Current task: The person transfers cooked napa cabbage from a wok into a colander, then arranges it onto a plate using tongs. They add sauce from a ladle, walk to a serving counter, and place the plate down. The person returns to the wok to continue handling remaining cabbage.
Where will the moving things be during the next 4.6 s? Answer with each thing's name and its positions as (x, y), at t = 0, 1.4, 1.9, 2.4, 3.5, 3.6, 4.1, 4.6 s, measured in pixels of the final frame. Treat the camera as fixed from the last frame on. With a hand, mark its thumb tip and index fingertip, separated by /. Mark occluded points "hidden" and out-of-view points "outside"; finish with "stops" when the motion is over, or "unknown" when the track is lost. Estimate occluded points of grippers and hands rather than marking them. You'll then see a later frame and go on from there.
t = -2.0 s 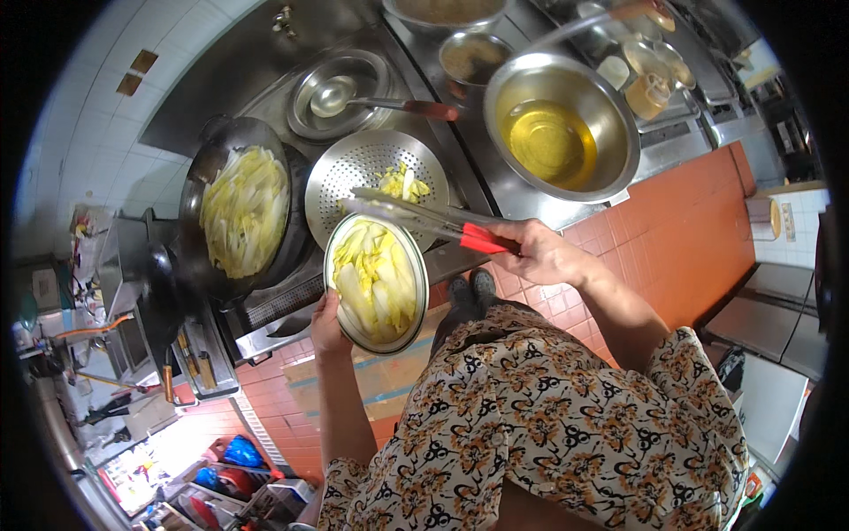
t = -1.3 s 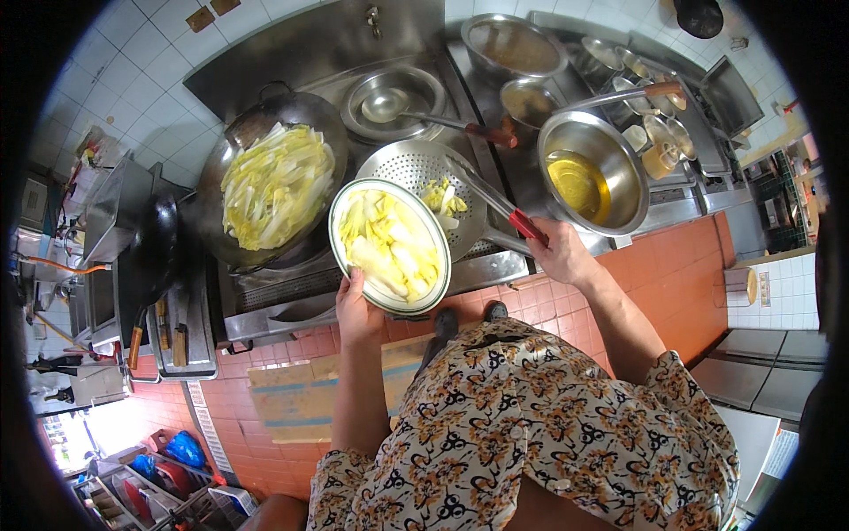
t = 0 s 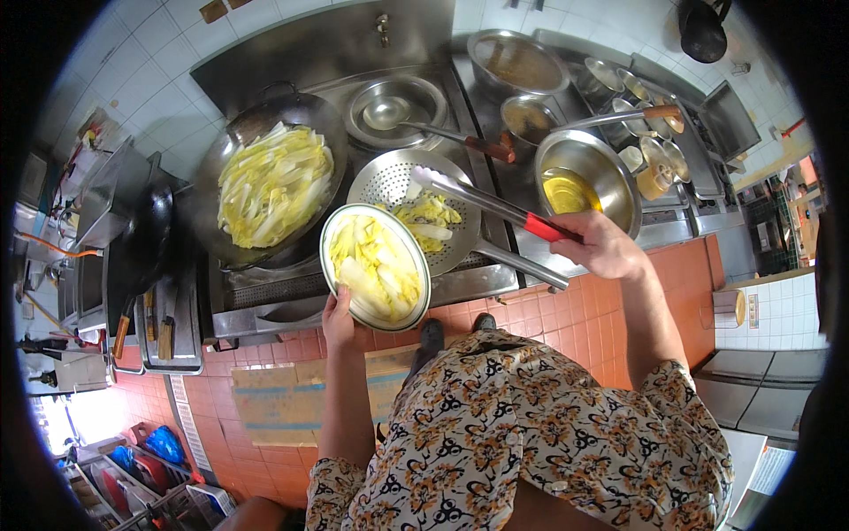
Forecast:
oval green-rimmed plate of cabbage: (375, 267) (401, 266) (406, 267) (413, 268) (390, 267) (377, 272) (341, 326) (340, 346)
red-handled metal tongs: (497, 206) (464, 260) (458, 250) (459, 239) (499, 230) (495, 235) (461, 252) (425, 284)
left hand: (344, 286)/(347, 275) (363, 281)/(371, 269) (367, 283)/(375, 270) (373, 279)/(381, 268) (347, 278)/(360, 265) (337, 288)/(347, 274) (309, 353)/(319, 338) (310, 372)/(319, 357)
right hand: (557, 250)/(546, 233) (535, 278)/(516, 257) (525, 277)/(505, 252) (526, 261)/(514, 236) (529, 262)/(526, 252) (526, 265)/(526, 260) (507, 266)/(501, 264) (467, 298)/(467, 292)

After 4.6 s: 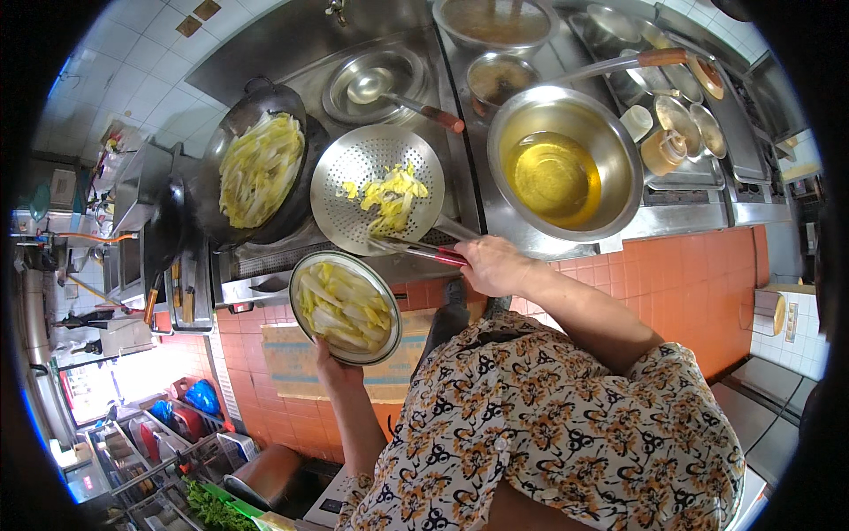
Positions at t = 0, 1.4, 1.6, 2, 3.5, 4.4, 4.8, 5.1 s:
oval green-rimmed plate of cabbage: (345, 308) (367, 233) (372, 232) (373, 233) (371, 236) (375, 239) (376, 236) (382, 235)
red-handled metal tongs: (422, 250) (397, 237) (394, 235) (398, 236) (421, 187) (392, 232) (396, 226) (392, 224)
pale napa cabbage piece: hidden hidden hidden (362, 211) (384, 162) (392, 178) stops
left hand: (315, 334)/(326, 318) (331, 255)/(341, 241) (336, 253)/(345, 239) (335, 254)/(346, 238) (332, 257)/(343, 243) (335, 256)/(347, 243) (336, 254)/(348, 241) (340, 246)/(356, 235)
right hand: (465, 266)/(468, 258) (486, 274)/(486, 268) (478, 270)/(474, 258) (487, 272)/(481, 260) (513, 235)/(511, 232) (475, 262)/(477, 256) (480, 264)/(479, 253) (469, 259)/(464, 243)

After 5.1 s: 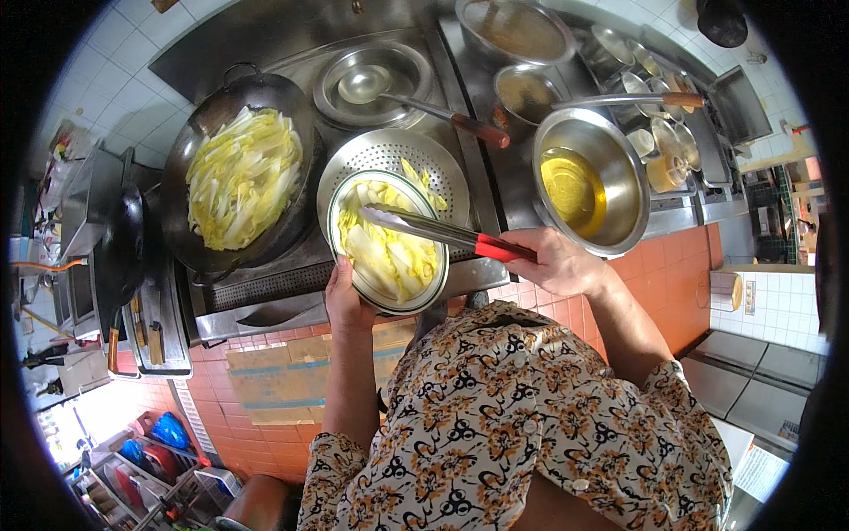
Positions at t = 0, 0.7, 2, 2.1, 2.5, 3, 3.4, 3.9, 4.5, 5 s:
oval green-rimmed plate of cabbage: (389, 240) (386, 234) (377, 283) (370, 289) (367, 297) (382, 290) (393, 281) (400, 278) (407, 275) (415, 257)
red-handled metal tongs: (448, 234) (458, 256) (436, 224) (433, 218) (497, 238) stops
large long ladle with wooden handle: (601, 101) (601, 101) (601, 101) (601, 101) (601, 101) (597, 103) (608, 80) (609, 86) (611, 93) (617, 94)
left hand: (344, 255)/(357, 242) (341, 249)/(356, 235) (329, 289)/(347, 279) (327, 294)/(344, 286) (323, 301)/(336, 295) (334, 296)/(351, 285) (343, 286)/(360, 275) (347, 281)/(364, 271) (355, 277)/(374, 267) (362, 262)/(380, 248)
right hand: (510, 264)/(498, 247) (532, 284)/(510, 264) (471, 247)/(477, 219) (469, 250)/(474, 223) (547, 163)/(542, 139) (657, 109)/(655, 105) (678, 82)/(670, 78) (681, 99)/(683, 91) (683, 111)/(685, 100) (689, 110)/(695, 106)

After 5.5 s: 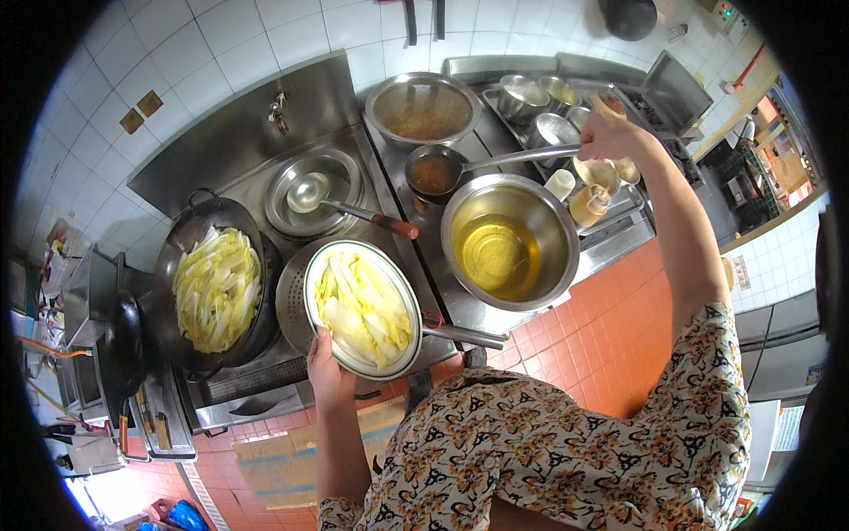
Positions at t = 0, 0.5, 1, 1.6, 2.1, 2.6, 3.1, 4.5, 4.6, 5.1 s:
oval green-rimmed plate of cabbage: (363, 309) (365, 286) (355, 289) (357, 297) (350, 298) (355, 294) (351, 288) (350, 287) (353, 289) (361, 292)
large long ladle with wooden handle: (509, 158) (469, 172) (437, 223) (424, 222) (427, 218) (401, 230) (399, 243) (405, 217) (409, 218) (416, 225)
left hand: (322, 328)/(333, 313) (323, 304)/(336, 293) (308, 302)/(324, 292) (307, 310)/(326, 298) (302, 312)/(321, 298) (306, 308)/(325, 294) (309, 308)/(323, 294) (305, 304)/(323, 288) stops
right hand: (585, 156)/(591, 153) (576, 163)/(577, 155) (551, 207)/(552, 194) (537, 211)/(537, 193) (543, 210)/(543, 190) (514, 220)/(517, 203) (520, 236)/(520, 216) (539, 229)/(539, 203) (539, 226)/(537, 199) (540, 230)/(538, 208)

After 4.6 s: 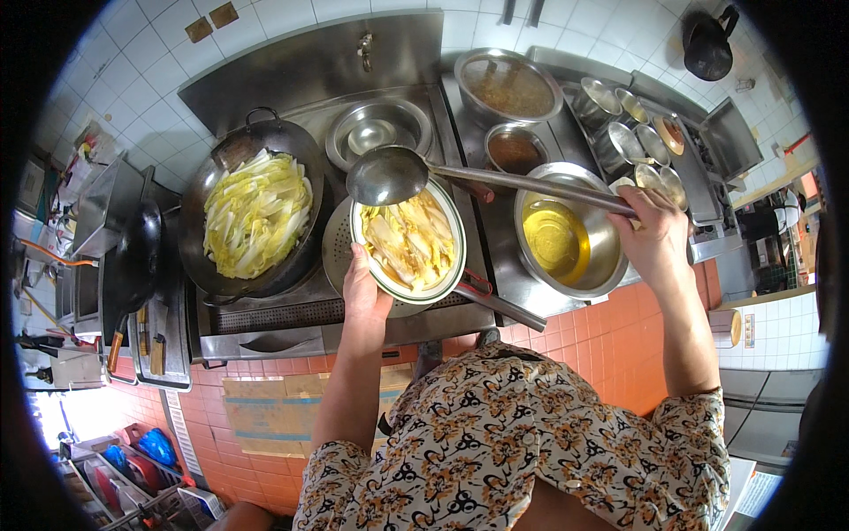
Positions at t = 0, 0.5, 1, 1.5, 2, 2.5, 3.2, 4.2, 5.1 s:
oval green-rimmed plate of cabbage: (407, 239) (415, 243) (419, 245) (425, 245) (427, 248) (440, 225) (474, 187) (483, 191) (486, 197)
large long ladle with wooden handle: (494, 178) (498, 186) (523, 163) (563, 166) (582, 177) (594, 180) (623, 200) (622, 194) (623, 191)
left hand: (355, 243)/(375, 232) (360, 243)/(382, 235) (364, 243)/(386, 239) (373, 236)/(391, 236) (376, 232)/(391, 235) (389, 203)/(406, 207) (435, 152)/(445, 163) (446, 154)/(458, 167) (450, 163)/(461, 174)
right hand: (614, 216)/(620, 191) (612, 221)/(616, 200) (625, 223)/(632, 207) (638, 243)/(645, 230) (643, 252)/(650, 243) (651, 263)/(657, 254) (660, 289)/(665, 286) (662, 283)/(667, 280) (664, 275)/(670, 272)

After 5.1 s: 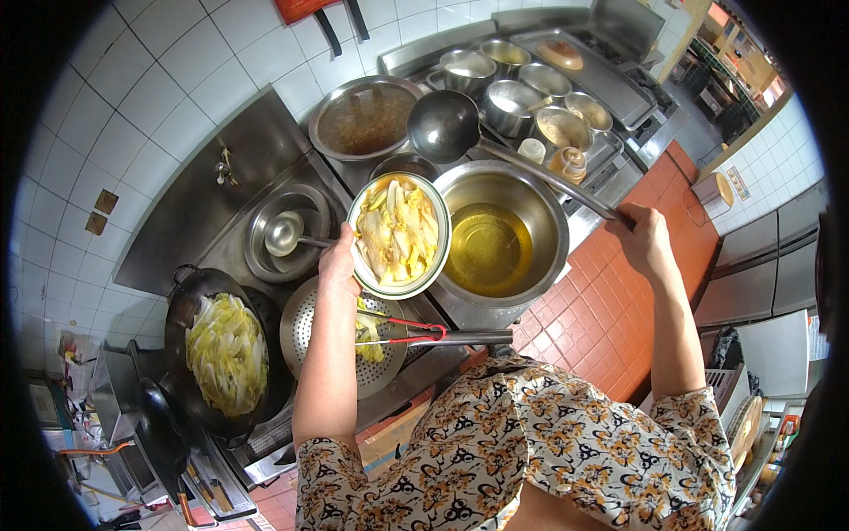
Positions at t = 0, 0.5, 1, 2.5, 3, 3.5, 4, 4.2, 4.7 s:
oval green-rimmed plate of cabbage: (398, 235) (403, 235) (399, 250) (423, 321) (447, 312) (453, 269) (499, 268) (507, 267) (511, 269)
large long ladle with wooden handle: (525, 163) (515, 150) (489, 147) (373, 154) stops
left hand: (347, 224)/(364, 226) (351, 224)/(368, 226) (343, 255)/(360, 248) (360, 342)/(377, 328) (380, 314)/(396, 299) (406, 277)/(414, 265) (460, 267)/(465, 260) (467, 265)/(473, 260) (471, 265)/(475, 259)
right hand: (611, 225)/(615, 216) (600, 204)/(606, 197) (578, 163)/(584, 155) (392, 225)/(398, 210) (437, 242)/(448, 247) (542, 290)/(536, 281) (511, 305)/(520, 302) (514, 305)/(525, 302) (561, 304)/(560, 304)

